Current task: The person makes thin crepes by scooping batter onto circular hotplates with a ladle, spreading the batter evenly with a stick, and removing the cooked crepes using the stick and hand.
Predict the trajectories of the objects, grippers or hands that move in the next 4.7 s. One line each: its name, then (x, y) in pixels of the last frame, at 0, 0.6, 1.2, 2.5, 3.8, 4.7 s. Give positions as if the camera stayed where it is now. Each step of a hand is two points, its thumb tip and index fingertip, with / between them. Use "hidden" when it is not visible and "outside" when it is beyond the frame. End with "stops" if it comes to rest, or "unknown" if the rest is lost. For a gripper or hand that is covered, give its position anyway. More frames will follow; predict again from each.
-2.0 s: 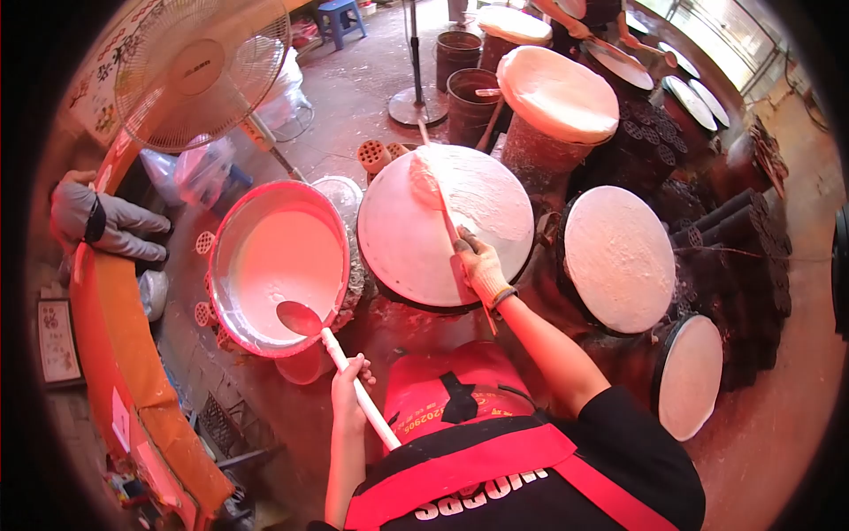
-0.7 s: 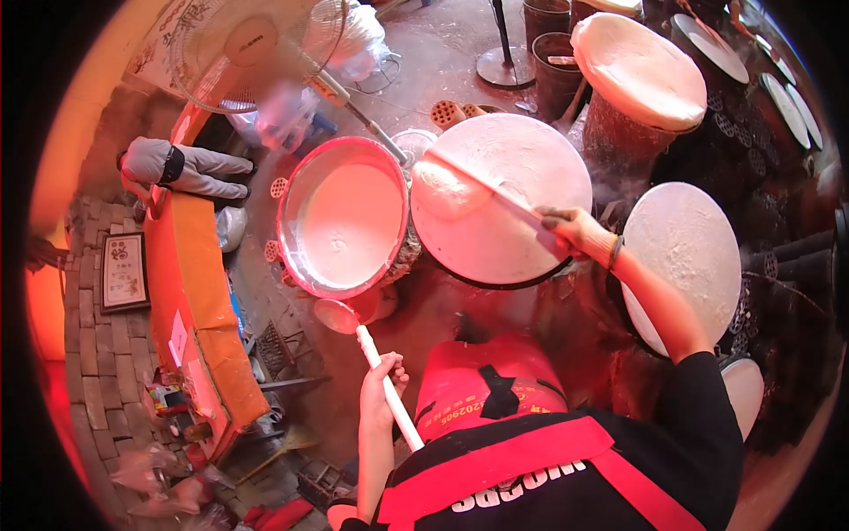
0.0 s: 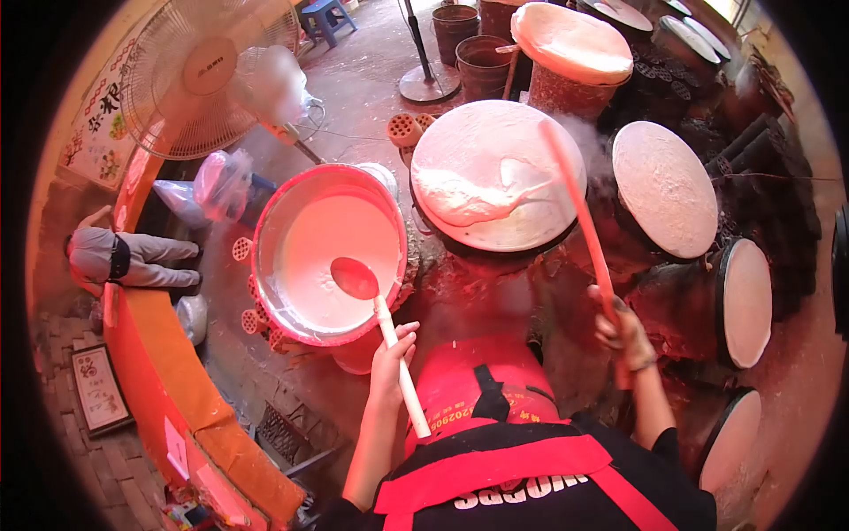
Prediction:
ladle with pale wooden handle: (389, 335) (336, 400) (363, 375) (445, 319) (484, 243) (416, 309)
long flat wooden spreading stick: (592, 246) (424, 232) (449, 258) (549, 229) (506, 249) (518, 247)
left hand: (411, 334)/(412, 325) (355, 403)/(356, 389) (383, 378)/(384, 361) (457, 325)/(459, 322) (492, 229)/(488, 233) (421, 311)/(429, 312)
right hand: (610, 296)/(589, 288) (419, 243)/(415, 251) (458, 273)/(455, 272) (549, 239)/(548, 227) (522, 275)/(515, 270) (541, 308)/(547, 286)

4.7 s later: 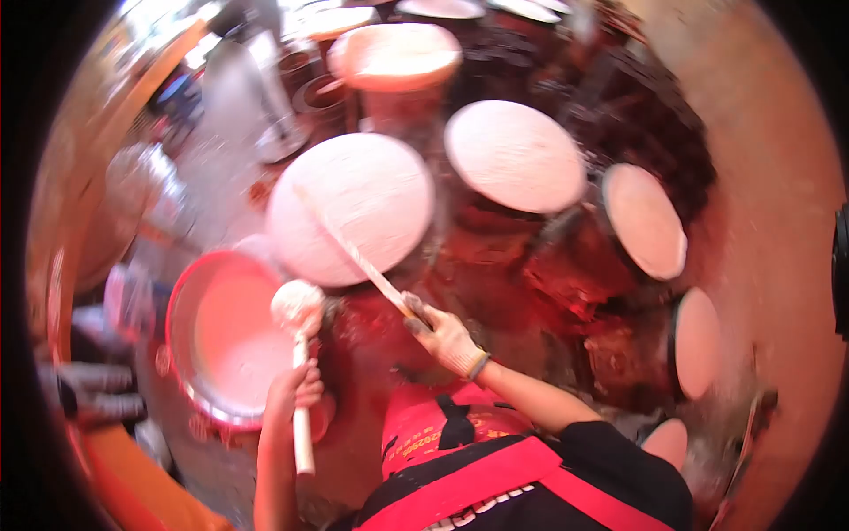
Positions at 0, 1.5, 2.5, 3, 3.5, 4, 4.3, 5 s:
ladle with pale wooden handle: (301, 361) (422, 169) (381, 104) (589, 111) (650, 164) (685, 196) (683, 241) (695, 184)
long flat wooden spreading stick: (371, 272) outside (503, 55) (686, 131) (727, 227) (722, 224) (690, 287) (676, 272)
thin round crepe: (645, 220) (521, 62) (400, 53) stops
left hand: (307, 361)/(314, 360) (422, 167)/(431, 170) (388, 99)/(388, 102) (592, 103)/(590, 104) (655, 161)/(651, 158) (688, 202)/(685, 198) (683, 241)/(683, 235) (698, 196)/(690, 196)
right hand: (414, 319)/(415, 296) (512, 5)/(511, 7) (491, 68)/(491, 74) (659, 185)/(652, 170) (687, 257)/(686, 254) (715, 278)/(721, 268) (688, 309)/(685, 305) (666, 278)/(667, 279)

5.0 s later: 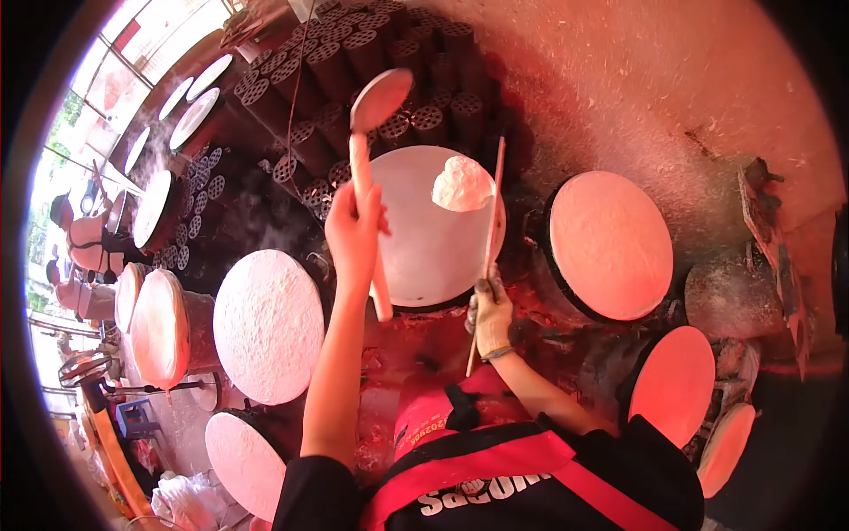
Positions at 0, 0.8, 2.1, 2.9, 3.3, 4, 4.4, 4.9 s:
ladle with pale wooden handle: (362, 179) (320, 368) (409, 413) (395, 415) (357, 395) (318, 477) (332, 465) (370, 432)
long flat wooden spreading stick: (490, 246) (425, 238) (464, 221) (475, 246) (482, 303) (356, 295) (396, 310) (460, 308)
left hand: (380, 192)/(379, 195) (336, 366)/(336, 369) (414, 396)/(415, 393) (410, 400)/(404, 396) (373, 392)/(374, 386) (333, 477)/(334, 470) (348, 468)/(349, 458) (389, 436)/(389, 423)
right hand: (479, 277)/(488, 262) (433, 263)/(434, 258) (510, 225)/(500, 227) (531, 241)/(519, 247) (545, 340)/(528, 330) (354, 313)/(353, 306) (390, 329)/(390, 320) (471, 335)/(466, 331)

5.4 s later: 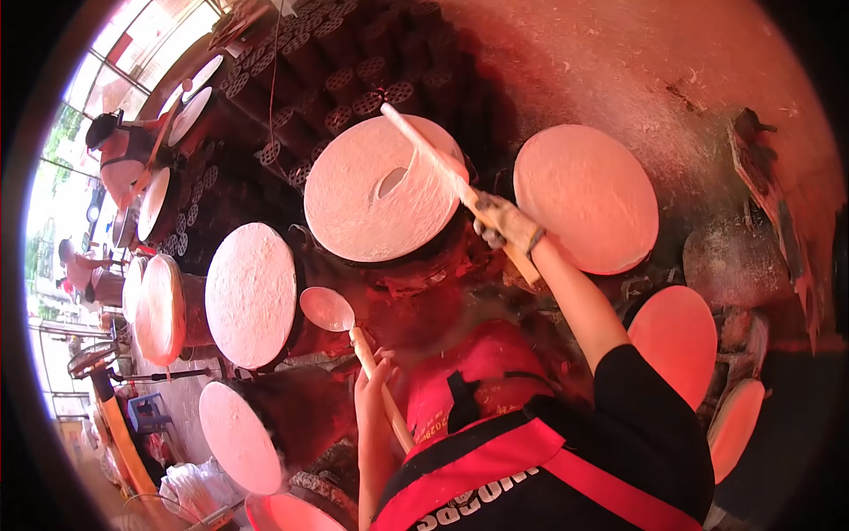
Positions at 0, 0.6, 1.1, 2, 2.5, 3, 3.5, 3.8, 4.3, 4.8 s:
ladle with pale wooden handle: (365, 358) (347, 347) (348, 345) (344, 267) (320, 361) (410, 379) (469, 362) (430, 315) (465, 245) (602, 325)
long flat wooden spreading stick: (460, 189) (415, 217) (409, 225) (421, 261) (440, 245) (540, 310) (580, 267) (514, 202) (750, 204) (754, 482)
thin round crepe: (585, 198) (585, 198) (585, 198) (585, 198) (585, 198) (585, 198) (585, 198) (585, 198) (678, 197) (762, 414)
left hand: (384, 359)/(385, 351) (367, 346)/(368, 342) (361, 350)/(362, 345) (351, 256)/(353, 260) (331, 357)/(332, 362) (408, 384)/(416, 385) (466, 363)/(481, 361) (431, 319)/(444, 315) (468, 249)/(479, 248) (594, 325)/(608, 331)
right hand: (474, 201)/(469, 198) (427, 235)/(425, 225) (423, 241)/(423, 228) (439, 272)/(435, 264) (438, 296)/(443, 279) (532, 384)/(541, 381) (596, 342)/(600, 344) (536, 237)/(549, 212) (729, 227)/(728, 223) (754, 470)/(752, 470)

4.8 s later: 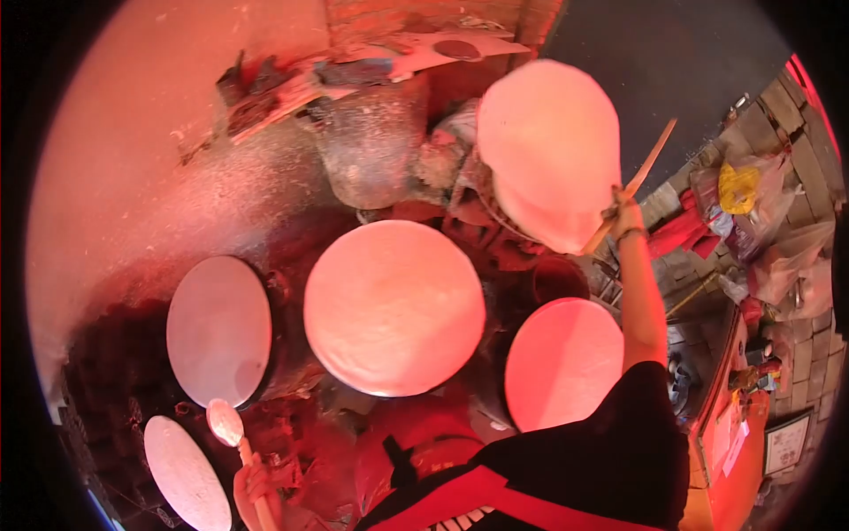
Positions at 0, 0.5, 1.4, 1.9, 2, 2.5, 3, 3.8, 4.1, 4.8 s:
ladle with pale wooden handle: (247, 459) (321, 505) outside outside outside outside hidden outside outside (202, 331)
long flat wooden spreading stick: (633, 186) (618, 219) outside outside outside outside hidden outside (202, 440) (277, 335)
thin round crepe: (550, 153) (550, 192) hidden hidden hidden hidden hidden (552, 193) stops
left hand: (245, 465)/(253, 454) (325, 471)/(334, 458) outside outside outside outside unknown
right hand: (615, 185)/(613, 186) (599, 228)/(598, 229) outside outside outside outside unknown

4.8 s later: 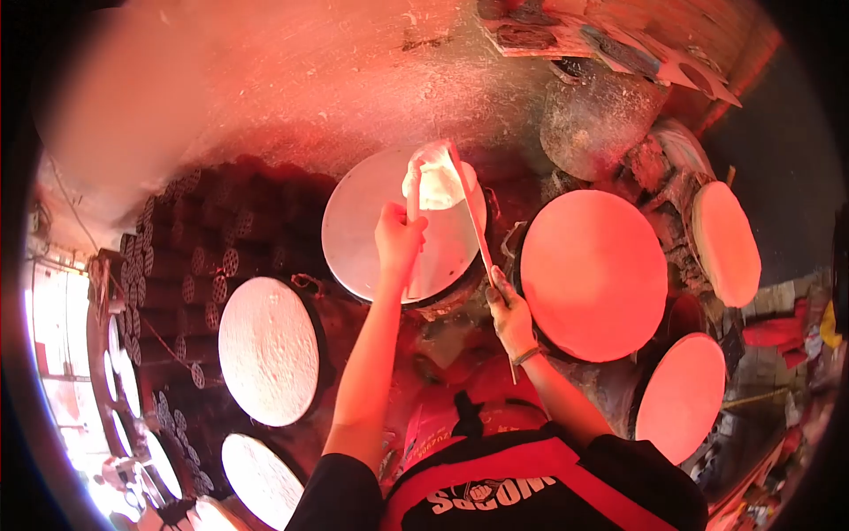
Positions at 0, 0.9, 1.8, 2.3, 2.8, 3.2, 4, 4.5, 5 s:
ladle with pale wooden handle: (413, 212) (307, 273) (317, 350) (340, 358) (371, 392) (366, 387) (309, 454) (325, 458) (355, 430)
long flat wooden spreading stick: (484, 252) (414, 222) (454, 221) (444, 211) (425, 200) (469, 243) (324, 298) (411, 306) (440, 288)
left hand: (420, 219)/(410, 217) (315, 278)/(313, 270) (339, 358)/(338, 364) (364, 359)/(365, 361) (394, 390)/(395, 391) (386, 387)/(385, 383) (329, 463)/(329, 455) (346, 471)/(346, 462) (379, 442)/(376, 430)
right hand: (487, 289)/(492, 268) (413, 233)/(420, 222) (450, 230)/(449, 220) (458, 221)/(452, 220) (453, 213)/(438, 206) (503, 249)/(491, 244) (329, 310)/(329, 297) (406, 318)/(406, 307) (448, 309)/(442, 301)

